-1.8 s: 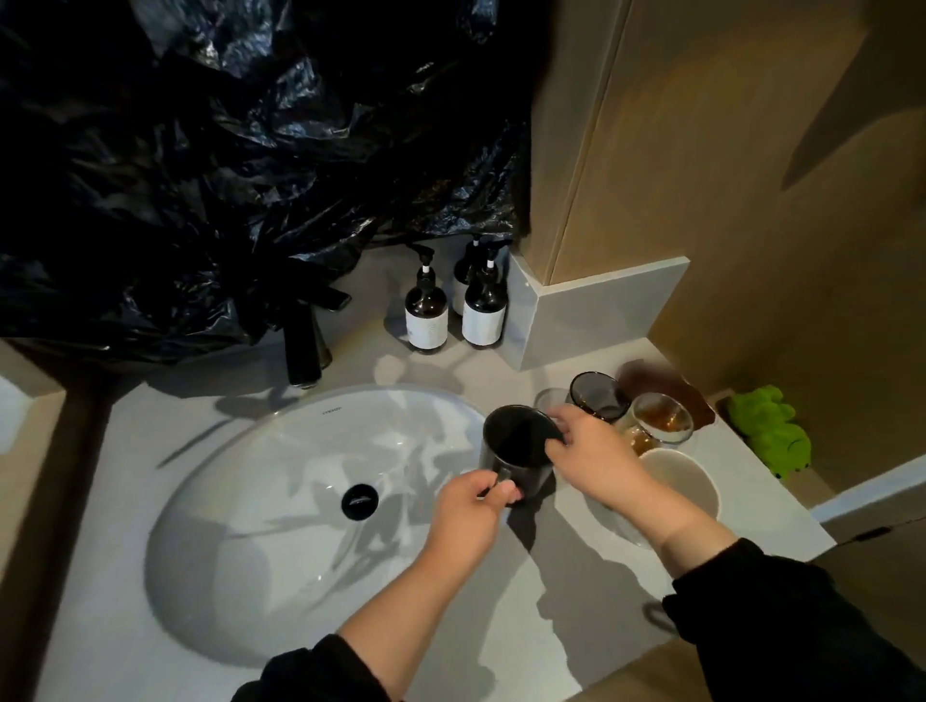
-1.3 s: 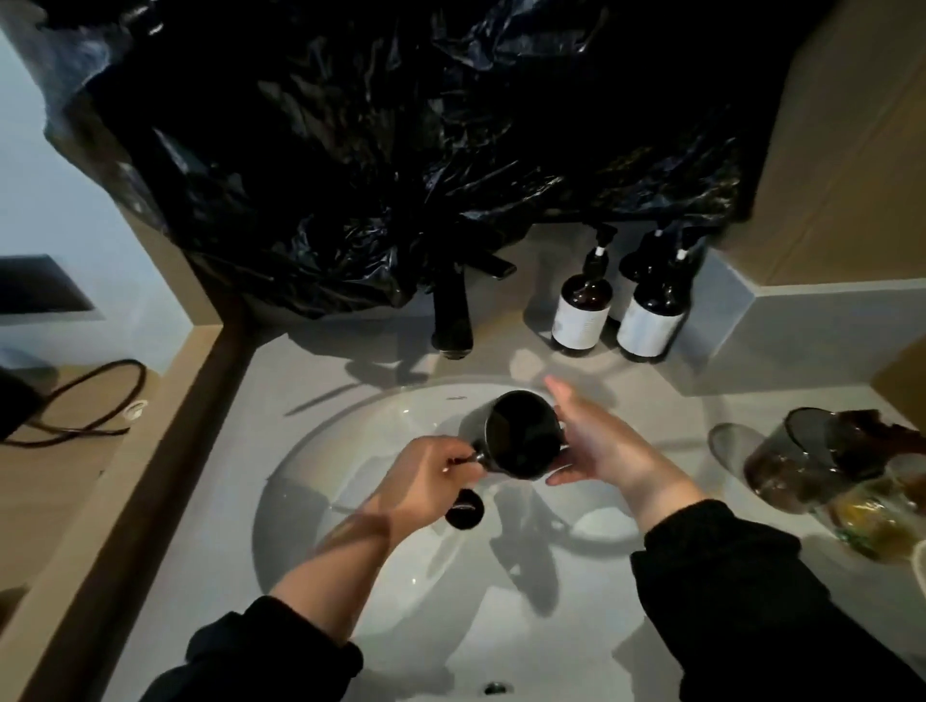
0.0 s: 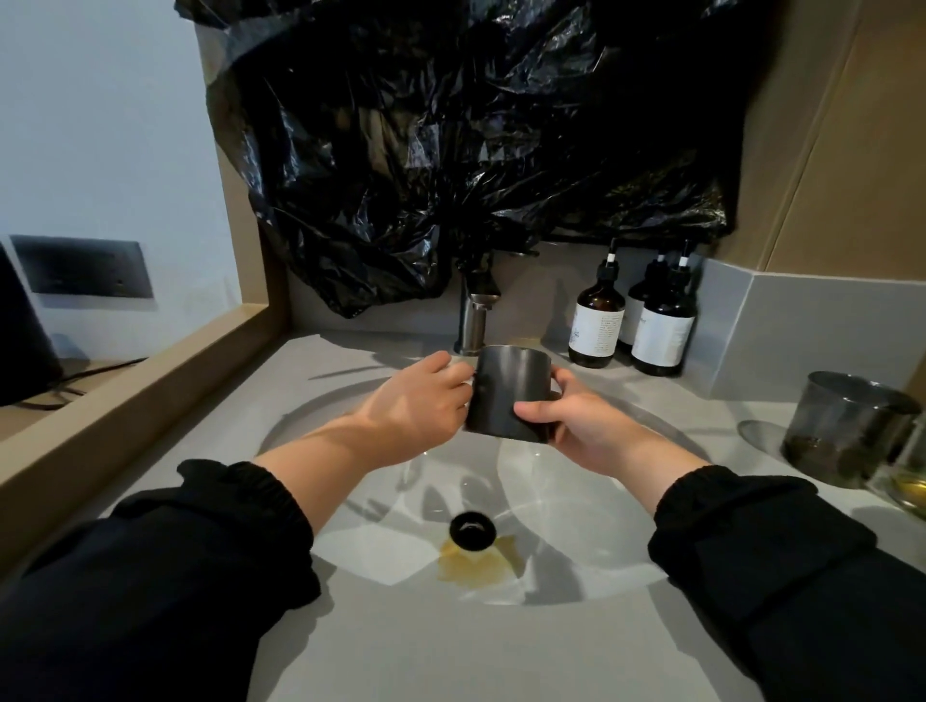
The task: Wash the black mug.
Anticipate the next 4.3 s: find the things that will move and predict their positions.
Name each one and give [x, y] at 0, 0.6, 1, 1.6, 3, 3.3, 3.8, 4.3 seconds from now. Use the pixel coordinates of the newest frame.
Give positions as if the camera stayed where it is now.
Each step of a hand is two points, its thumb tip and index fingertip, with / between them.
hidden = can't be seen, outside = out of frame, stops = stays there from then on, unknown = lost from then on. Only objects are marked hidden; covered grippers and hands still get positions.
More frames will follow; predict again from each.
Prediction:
black mug: [509, 392] [469, 427] [470, 429] [464, 394] [501, 406] [500, 407] [489, 410] [478, 415]
left hand: [419, 408]/[428, 412] [435, 388]/[444, 410] [427, 383]/[431, 409] [416, 368]/[423, 391] [467, 366]/[478, 380] [462, 380]/[478, 376] [459, 366]/[469, 377] [439, 358]/[445, 384]
right hand: [511, 413]/[521, 368] [541, 342]/[528, 376] [511, 256]/[515, 245] [518, 248]/[514, 241] [489, 381]/[526, 359] [494, 377]/[533, 365] [489, 377]/[523, 375] [488, 366]/[485, 384]

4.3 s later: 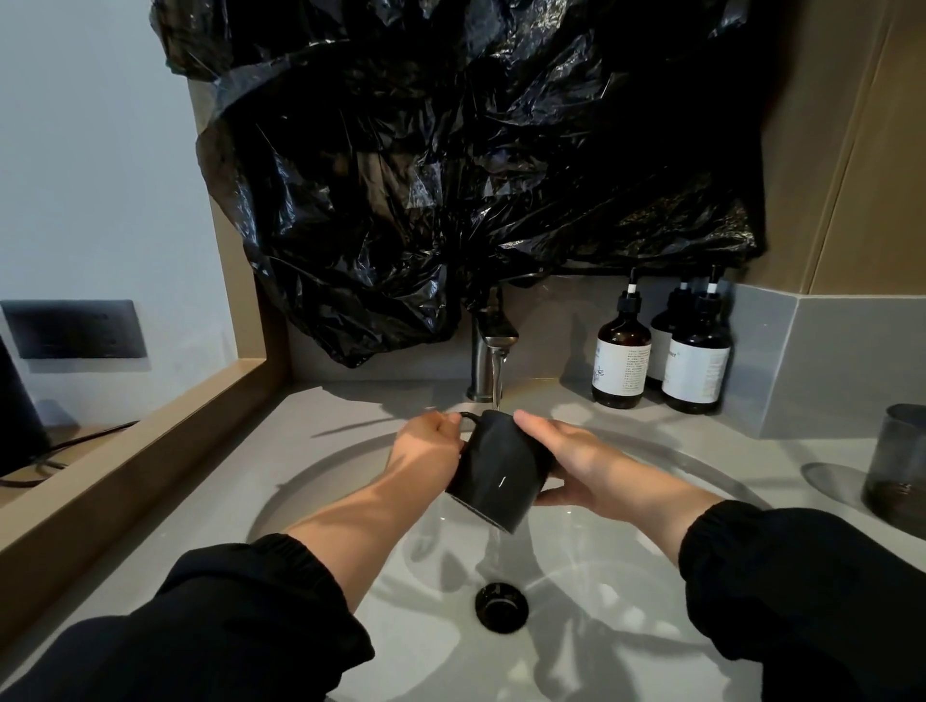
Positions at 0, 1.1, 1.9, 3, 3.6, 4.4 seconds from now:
black mug: [501, 470] [525, 442] [525, 441] [516, 437] [519, 470] [519, 475]
left hand: [453, 407]/[461, 436] [518, 413]/[493, 399] [509, 442]/[492, 402] [492, 394]/[468, 391] [493, 437]/[498, 453] [484, 437]/[500, 451]
right hand: [509, 414]/[505, 433] [554, 404]/[525, 445] [555, 404]/[530, 432] [532, 413]/[521, 424] [506, 464]/[536, 402] [501, 450]/[534, 408]

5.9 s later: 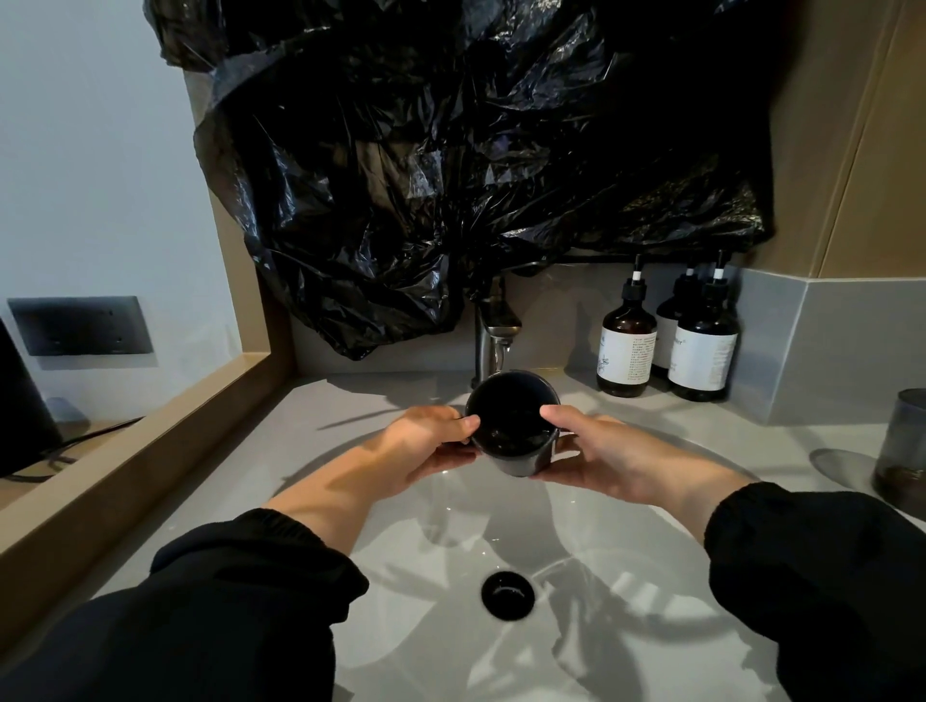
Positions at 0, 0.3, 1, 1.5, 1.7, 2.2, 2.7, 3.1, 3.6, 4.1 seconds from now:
black mug: [514, 423] [505, 436] [487, 437] [506, 427] [513, 420] [518, 414] [502, 432] [544, 434] [542, 431] [502, 433]
left hand: [476, 419]/[483, 433] [460, 389]/[485, 416] [501, 427]/[491, 406] [521, 423]/[504, 399] [521, 413]/[505, 398] [475, 396]/[498, 405] [450, 436]/[478, 437] [495, 415]/[502, 421] [480, 408]/[494, 416] [457, 422]/[463, 416]
right hand: [534, 413]/[522, 430] [507, 443]/[526, 398] [490, 480]/[496, 376] [507, 477]/[511, 374] [506, 469]/[523, 371] [512, 467]/[533, 365] [514, 472]/[534, 388] [531, 429]/[534, 419] [519, 438]/[552, 388] [477, 448]/[509, 390]

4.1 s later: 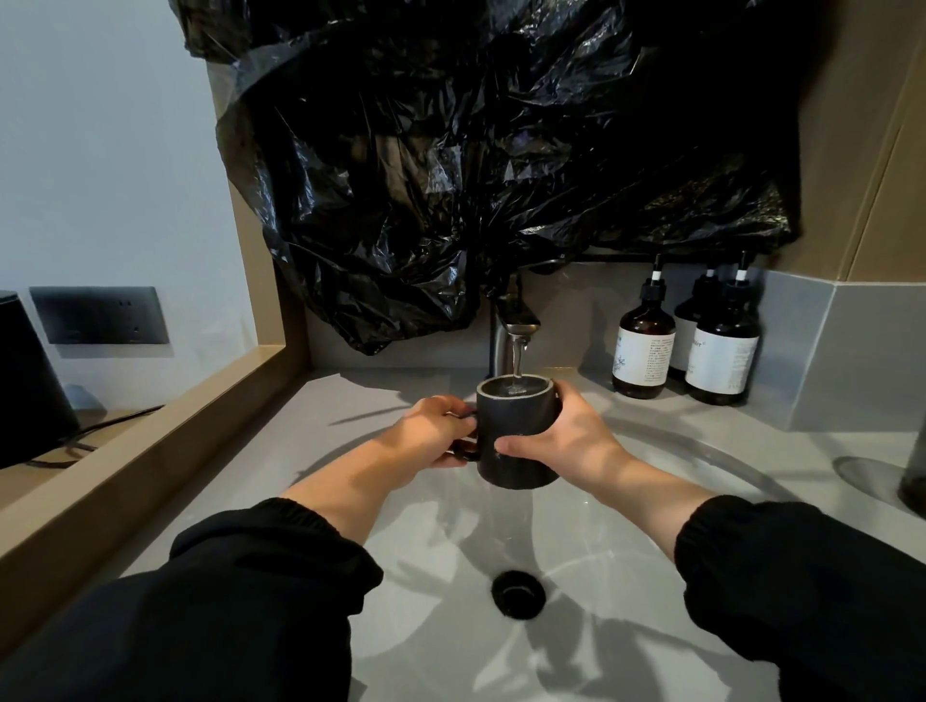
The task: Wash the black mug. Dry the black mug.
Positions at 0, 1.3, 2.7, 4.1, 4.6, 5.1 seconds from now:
black mug: [517, 431] [526, 451] [519, 450] [925, 442] [830, 416] [846, 421]
left hand: [471, 419]/[477, 413] [488, 422]/[480, 441] [490, 470]/[491, 477] [825, 393]/[856, 428] [760, 377]/[782, 406] [777, 376]/[802, 404]
right hand: [492, 446]/[525, 388] [540, 397]/[541, 450] [528, 292]/[538, 259] outside outside outside

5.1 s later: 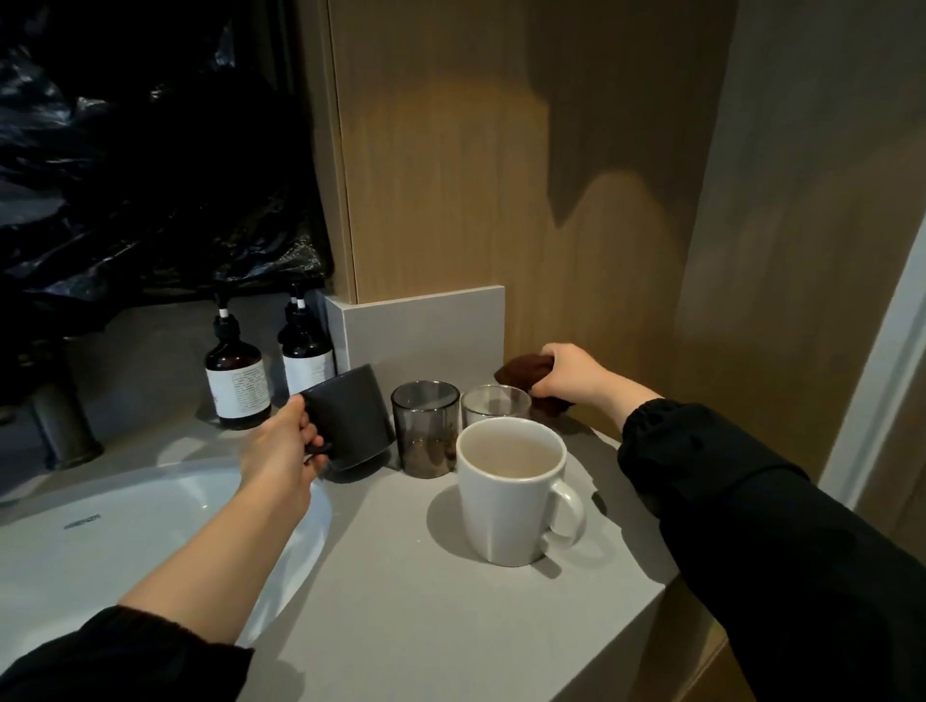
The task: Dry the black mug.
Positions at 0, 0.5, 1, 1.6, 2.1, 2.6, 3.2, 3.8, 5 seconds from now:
black mug: [347, 418] [236, 476] outside [9, 592] [8, 594] [12, 589] [16, 614] outside outside
brown cloth: [531, 381] [321, 377] [28, 580] [56, 568] [35, 571] [65, 546] [36, 562] [46, 574] [69, 555]
left hand: [300, 394]/[307, 416] [191, 436]/[174, 467] outside outside outside outside outside outside outside
right hand: [529, 392]/[535, 377] [294, 394]/[327, 364] outside [61, 584]/[13, 548] [24, 582]/outside [58, 546]/[13, 512] [35, 561]/outside [44, 581]/outside [94, 582]/[37, 546]

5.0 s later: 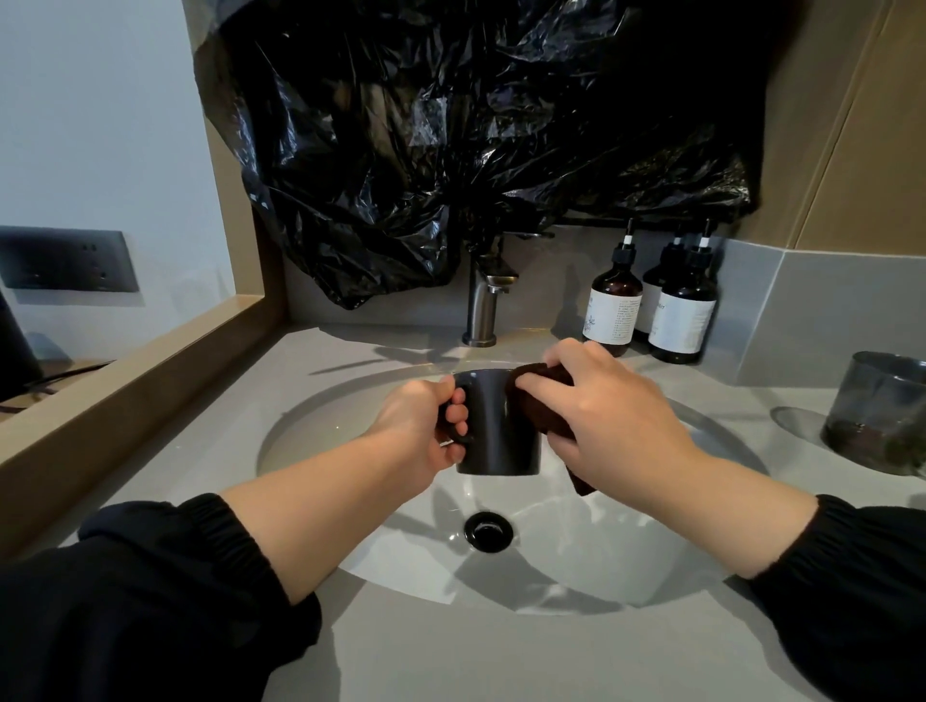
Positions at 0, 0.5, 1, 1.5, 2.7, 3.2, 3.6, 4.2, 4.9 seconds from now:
black mug: [496, 421] [499, 413] [510, 454] [524, 478] [519, 451] [516, 435] [491, 409] [500, 399] [493, 409]
brown cloth: [548, 410] [588, 396] [621, 463] [630, 493] [611, 435] [612, 417] [541, 456] [546, 416] [556, 438]
left hand: [448, 386]/[458, 401] [433, 376]/[441, 389] [461, 388]/[459, 408] [482, 408]/[488, 392] [544, 463]/[527, 423] [542, 434]/[514, 425] [463, 362]/[494, 402] [464, 354]/[493, 383] [484, 352]/[499, 406]
right hand: [558, 439]/[533, 393] [589, 385]/[559, 348] [559, 450]/[529, 406] [542, 453]/[546, 456] [560, 393]/[545, 379] [578, 376]/[567, 332] [508, 439]/[496, 397] [516, 391]/[514, 354] [524, 393]/[519, 360]

